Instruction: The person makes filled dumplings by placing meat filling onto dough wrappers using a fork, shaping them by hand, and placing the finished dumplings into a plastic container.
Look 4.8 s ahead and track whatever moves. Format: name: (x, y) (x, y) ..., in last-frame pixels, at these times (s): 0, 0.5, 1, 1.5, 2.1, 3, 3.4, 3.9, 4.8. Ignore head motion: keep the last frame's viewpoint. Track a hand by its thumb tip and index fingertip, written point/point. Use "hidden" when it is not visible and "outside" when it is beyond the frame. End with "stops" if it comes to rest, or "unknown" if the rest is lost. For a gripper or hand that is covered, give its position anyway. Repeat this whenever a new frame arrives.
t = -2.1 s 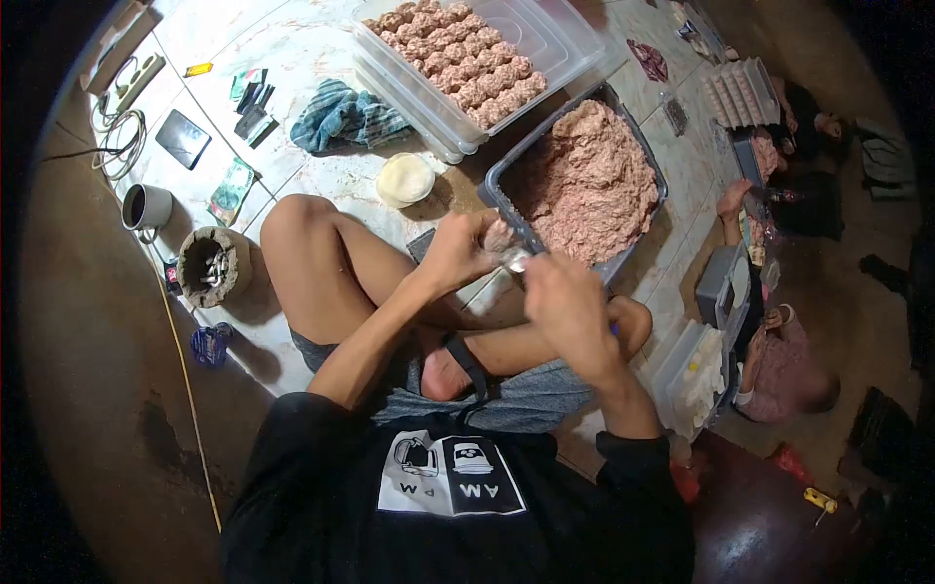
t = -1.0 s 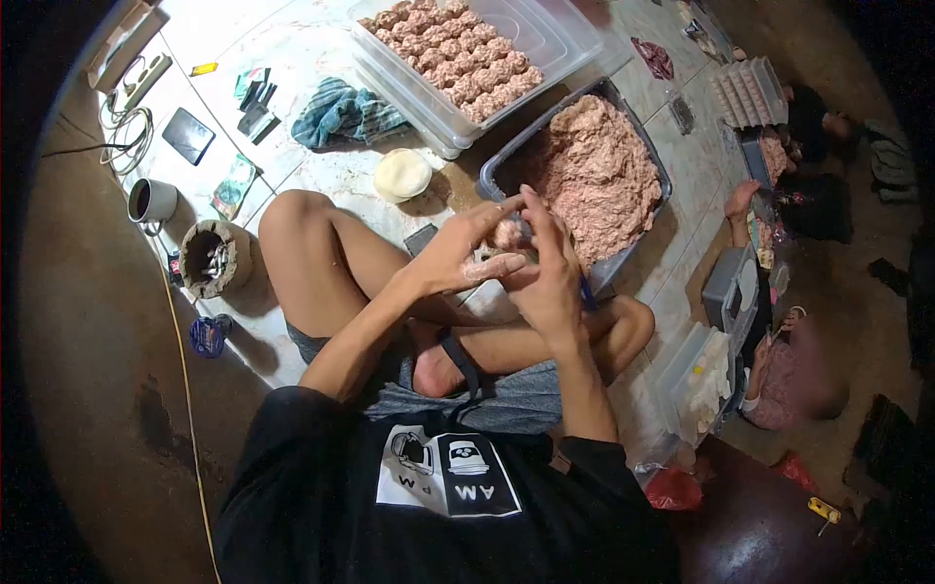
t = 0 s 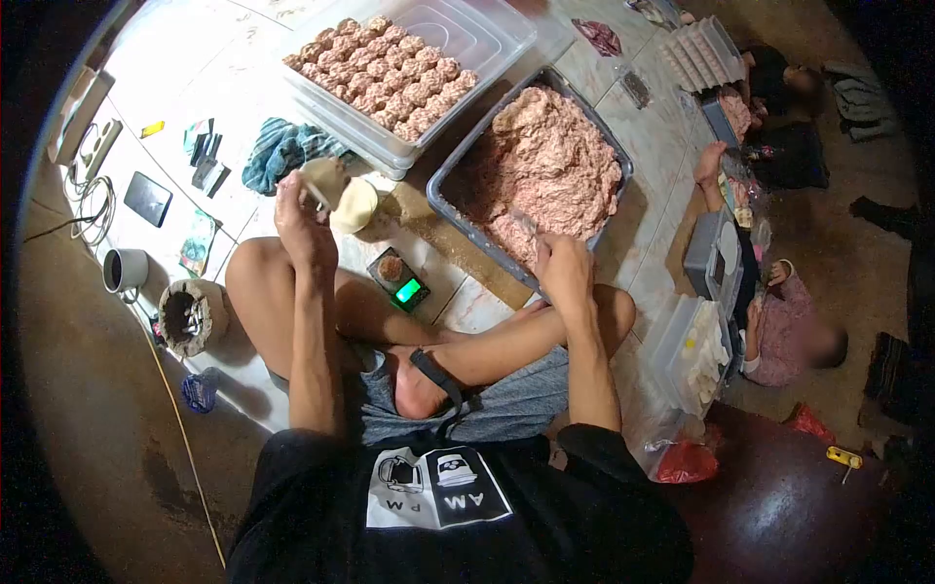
blue-handled metal fork: (538, 241) (530, 237) (521, 234) (458, 242) (434, 251) (514, 203) (416, 249) (428, 250) (501, 240)
dough wrapper with meat filling: (323, 182) (416, 211) (410, 213) (397, 218) (404, 229) (374, 216) (385, 226) (390, 229) (408, 240)
left hand: (298, 173)/(313, 166) (418, 190)/(430, 182) (402, 192)/(421, 184) (414, 214)/(411, 194) (351, 189)/(422, 205) (341, 186)/(389, 174) (332, 195)/(399, 189) (332, 187)/(415, 185) (443, 248)/(428, 234)
right hand: (542, 242)/(541, 235) (518, 226)/(517, 221) (529, 241)/(520, 235) (451, 252)/(449, 236) (445, 263)/(445, 256) (512, 199)/(512, 189) (427, 250)/(424, 238) (430, 249)/(432, 241) (487, 248)/(487, 240)

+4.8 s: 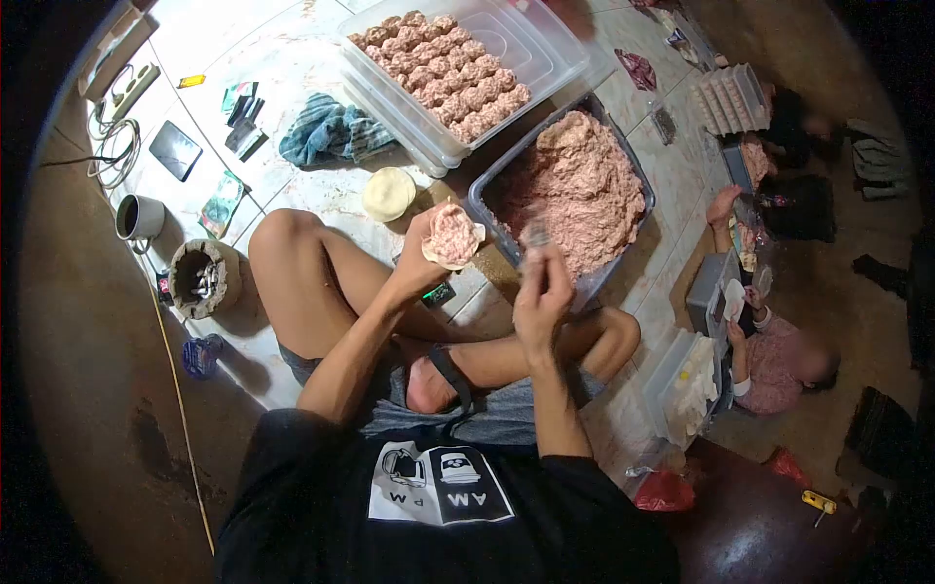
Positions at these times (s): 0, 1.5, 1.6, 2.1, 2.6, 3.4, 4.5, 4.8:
blue-handled metal fork: (538, 251) (507, 288) (532, 271) (509, 277) (501, 276) (500, 273) (547, 250) (547, 250)
meat-filled dumpling: hidden hidden hidden hidden hidden hidden (425, 257) (504, 287)
dough wrapper with meat filling: (451, 237) (467, 239) (468, 231) (466, 238) (475, 245) (476, 248) (370, 200) (423, 249)
left hand: (485, 250)/(472, 234) (508, 266)/(483, 247) (500, 260)/(478, 241) (494, 258)/(479, 238) (472, 258)/(471, 231) (486, 262)/(473, 250) (416, 189)/(401, 193) (435, 260)/(435, 246)
right hand: (522, 257)/(522, 249) (511, 286)/(509, 284) (534, 276)/(532, 274) (514, 284)/(521, 288) (504, 275)/(514, 289) (508, 273)/(518, 288) (423, 268)/(418, 249) (502, 290)/(504, 269)

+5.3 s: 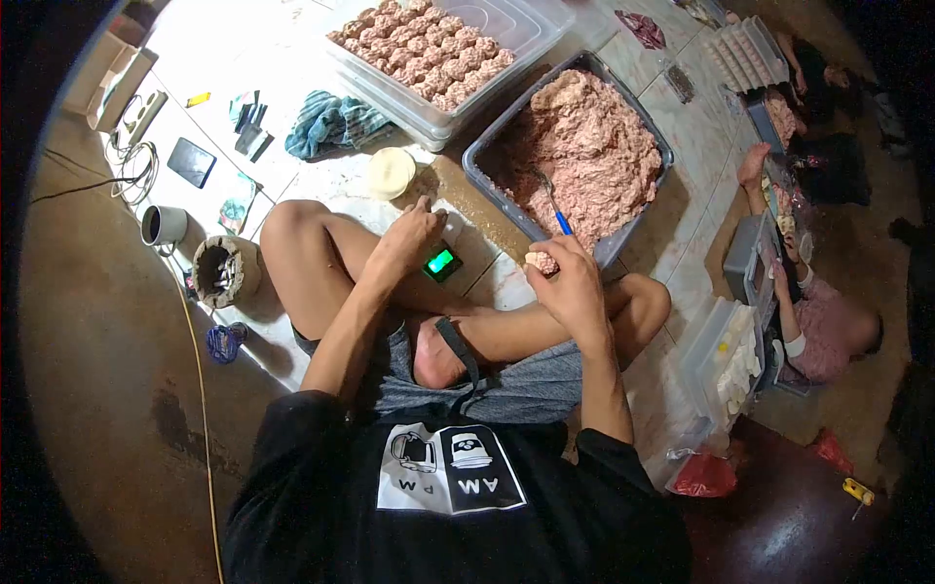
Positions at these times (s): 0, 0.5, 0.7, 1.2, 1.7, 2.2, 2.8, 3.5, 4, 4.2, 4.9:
blue-handled metal fork: (557, 212) (557, 212) (557, 212) (550, 197) (545, 214) (528, 211) (534, 211) (554, 181) (545, 167) (541, 162) (538, 208)
small digital scale: (437, 258) (455, 233) (454, 232) (461, 241) stops
meat-filled dumpling: (541, 263) (536, 269) (547, 262) (439, 202) (433, 195) (441, 189) (432, 204) (436, 201) (430, 197) (430, 195) (441, 196)
left hand: (431, 231)/(432, 222) (423, 231)/(442, 205) (430, 227)/(447, 191) (470, 214)/(455, 199) (473, 202)/(450, 193) (465, 192)/(447, 193) (467, 215)/(453, 207) (476, 205)/(454, 203) (469, 205)/(449, 204) (463, 205)/(445, 202) (471, 203)/(457, 194)
right hand: (531, 267)/(537, 248) (528, 273)/(532, 255) (540, 265)/(547, 245) (550, 201)/(563, 201) (557, 217)/(551, 204) (541, 217)/(536, 207) (550, 216)/(543, 209) (564, 184)/(560, 172) (521, 173)/(521, 167) (538, 160)/(536, 154) (529, 195)/(526, 188)

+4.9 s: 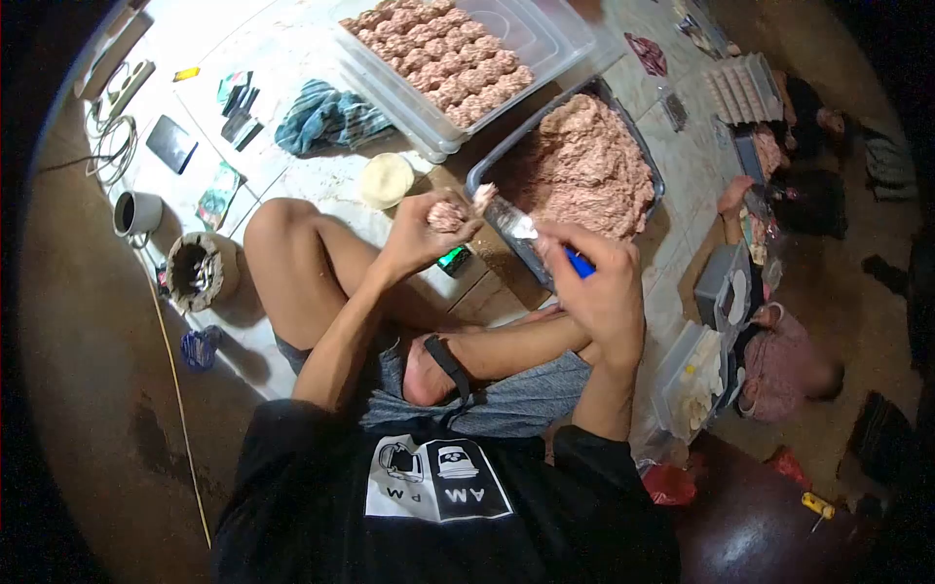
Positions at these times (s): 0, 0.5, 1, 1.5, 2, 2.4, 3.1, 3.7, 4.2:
blue-handled metal fork: (544, 239) (517, 252) (529, 249) (550, 246) stops
meat-filled dumpling: (446, 216) (456, 227) (435, 218) (402, 195) (415, 205) (413, 203) (477, 162) (540, 69) (535, 69)
dough wrapper with meat filling: hidden hidden hidden hidden hidden hidden hidden (391, 167) (335, 165)
left hand: (476, 227)/(462, 216) (475, 244)/(457, 232) (470, 213)/(447, 216) (434, 182)/(419, 197) (444, 195)/(419, 205) (431, 196)/(407, 192) (415, 176)/(397, 147) (386, 189)/(390, 177) (318, 147)/(329, 141)
right hand: (550, 238)/(545, 229) (515, 258)/(514, 252) (540, 243)/(535, 234) (408, 259)/(421, 235) outside outside (474, 181)/(452, 144) (508, 27)/(525, 50) (552, 207)/(564, 206)

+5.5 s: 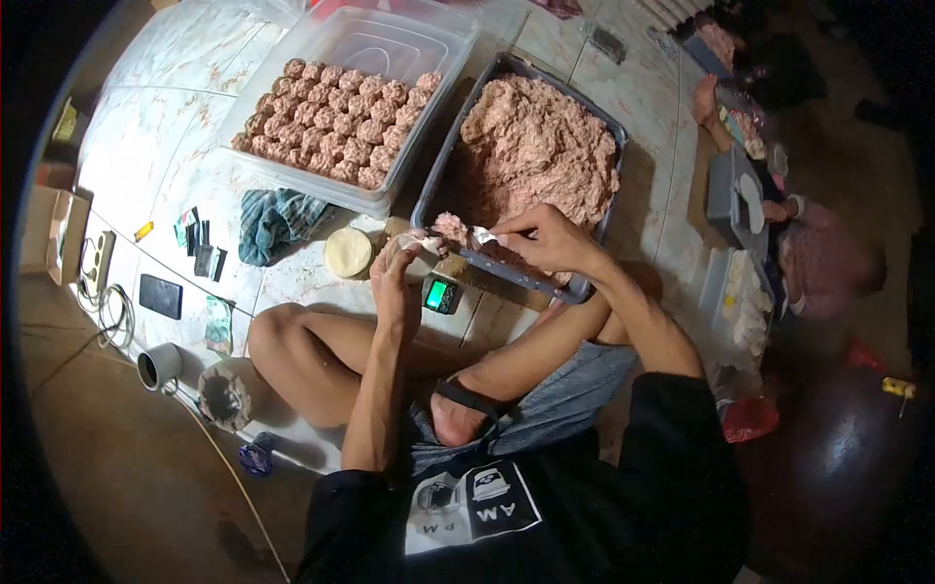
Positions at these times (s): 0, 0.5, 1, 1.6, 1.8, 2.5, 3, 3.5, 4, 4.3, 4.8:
blue-handled metal fork: (494, 237) (439, 280) (492, 240) (477, 229) (470, 223) (415, 297) (421, 286) (470, 283) (486, 297) (463, 310) (469, 289)
dough wrapper with meat filling: (425, 245) (382, 262) (390, 270) (384, 273) (379, 274) (367, 281) (408, 281) (437, 310) (423, 281) (432, 296) (405, 279)
left hand: (412, 245)/(418, 231) (394, 253)/(392, 240) (366, 246)/(388, 238) (354, 248)/(389, 234) (336, 255)/(383, 236) (320, 267)/(374, 242) (349, 247)/(409, 250) (365, 279)/(436, 280) (442, 287)/(429, 265) (442, 304)/(434, 288) (439, 293)/(413, 265)
right hand: (507, 240)/(493, 233) (444, 279)/(438, 267) (514, 232)/(505, 229) (482, 212)/(483, 206) (475, 227)/(474, 218) (417, 302)/(419, 298) (432, 293)/(424, 284) (449, 281)/(459, 297) (478, 284)/(466, 289) (456, 310)/(454, 309) (475, 302)/(479, 299)

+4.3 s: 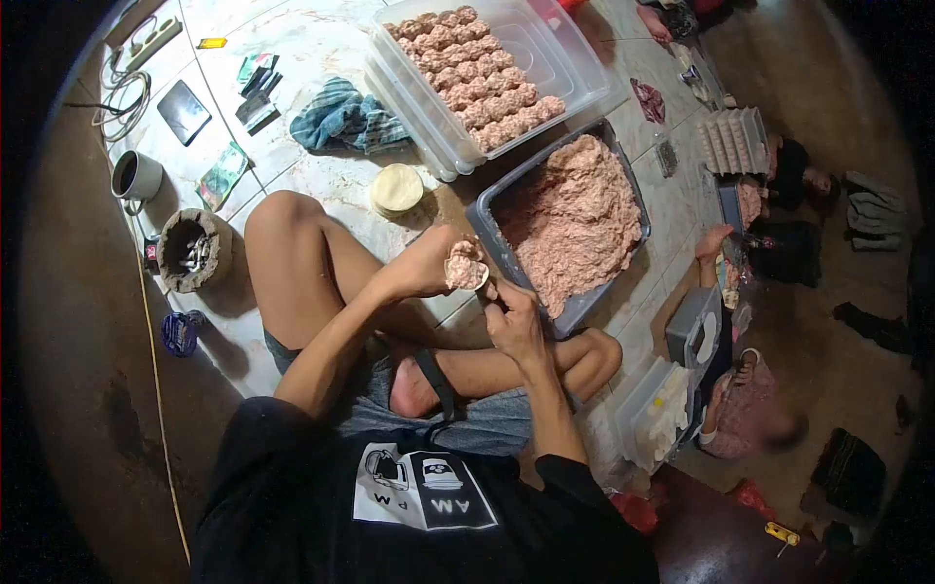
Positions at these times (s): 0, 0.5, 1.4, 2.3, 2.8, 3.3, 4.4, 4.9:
blue-handled metal fork: (489, 292) (509, 277) (521, 281) (513, 303) (534, 287) (574, 284) (522, 289) (521, 283)
dough wrapper with meat filling: (465, 267) (466, 238) (476, 243) (469, 250) (472, 261) (460, 251) (476, 254) (471, 260)
left hand: (470, 279)/(470, 261) (488, 266)/(480, 231) (499, 274)/(492, 244) (503, 278)/(484, 254) (474, 264)/(458, 262) (488, 273)/(481, 259) (483, 274)/(481, 254) (487, 251)/(492, 215)
right hand: (486, 289)/(482, 287) (513, 290)/(513, 289) (525, 291)/(518, 299) (508, 296)/(509, 298) (534, 284)/(528, 283) (575, 281)/(577, 280) (525, 291)/(530, 291) (522, 287)/(527, 290)

